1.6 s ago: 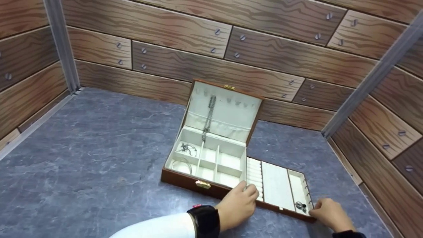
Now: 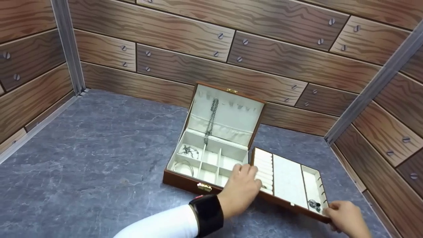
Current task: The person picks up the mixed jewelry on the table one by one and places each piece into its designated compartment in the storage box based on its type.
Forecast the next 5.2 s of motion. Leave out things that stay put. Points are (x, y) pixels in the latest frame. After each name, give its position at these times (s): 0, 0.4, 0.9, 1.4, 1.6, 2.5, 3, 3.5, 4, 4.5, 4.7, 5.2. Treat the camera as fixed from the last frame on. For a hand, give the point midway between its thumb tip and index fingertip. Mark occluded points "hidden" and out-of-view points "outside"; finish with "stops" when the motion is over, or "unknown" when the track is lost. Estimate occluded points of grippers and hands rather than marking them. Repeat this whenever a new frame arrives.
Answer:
white-lined jewelry tray: (290, 182) (273, 174) (263, 168) (246, 163) (240, 162) (218, 159) (212, 159) (212, 159) (212, 161) stops
left hand: (257, 188) (242, 179) (232, 175) (215, 168) (209, 160) (183, 157) (178, 157) (181, 157) (182, 158) (181, 157) (185, 146) (190, 116)
right hand: (328, 214) (312, 203) (301, 197) (285, 190) (279, 188) (257, 182) (251, 183) (251, 181) (250, 184) (249, 185) (250, 177) (252, 109)

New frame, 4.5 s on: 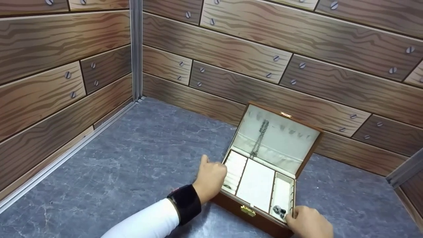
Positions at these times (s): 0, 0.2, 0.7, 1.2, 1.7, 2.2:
brown jewelry box with hinged lid: (266, 157) (266, 157) (266, 157) (266, 151) (263, 177) (260, 182)
left hand: (225, 175) (230, 164) (239, 135) (242, 133) (259, 165) (247, 191)
right hand: (297, 220) (297, 210) (306, 137) (306, 134) (287, 181) (269, 203)

